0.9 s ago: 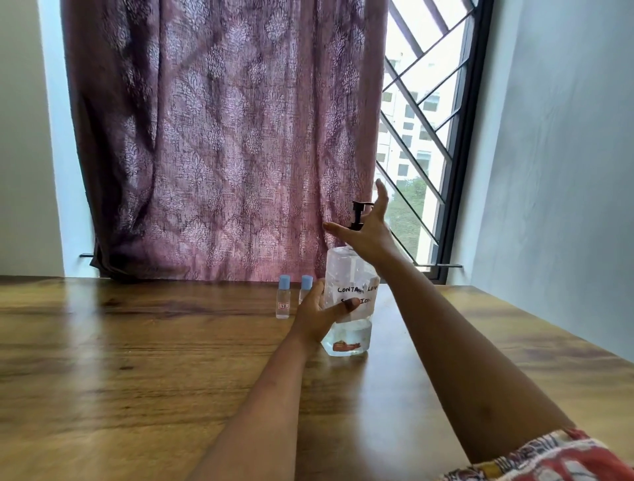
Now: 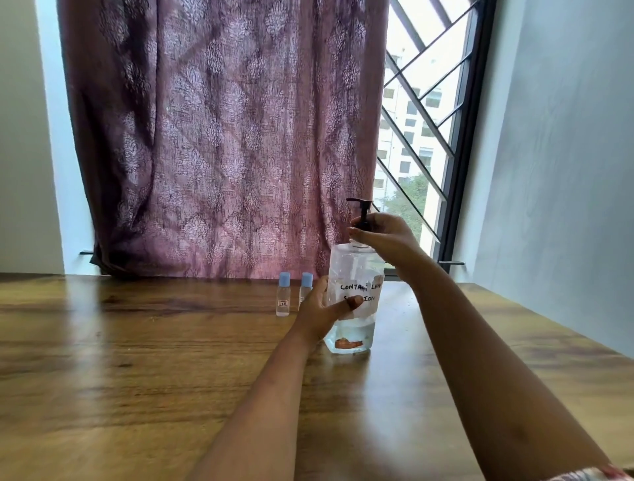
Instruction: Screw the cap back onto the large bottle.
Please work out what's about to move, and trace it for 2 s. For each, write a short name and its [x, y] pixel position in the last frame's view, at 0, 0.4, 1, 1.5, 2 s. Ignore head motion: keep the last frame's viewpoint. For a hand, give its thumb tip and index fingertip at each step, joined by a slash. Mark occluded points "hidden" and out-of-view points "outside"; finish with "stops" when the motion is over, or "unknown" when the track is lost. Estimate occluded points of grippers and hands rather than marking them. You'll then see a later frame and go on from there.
large clear labeled bottle: [353, 297] [352, 297] [354, 297] [351, 294] [356, 279]
left hand: [364, 300]/[350, 280] [358, 303]/[347, 281] [365, 301]/[351, 279] [360, 299]/[335, 291] [269, 310]/[267, 303]
right hand: [346, 232]/[352, 227] [351, 223]/[345, 223] [345, 230]/[342, 223] [336, 263]/[361, 220] [344, 277]/[380, 240]

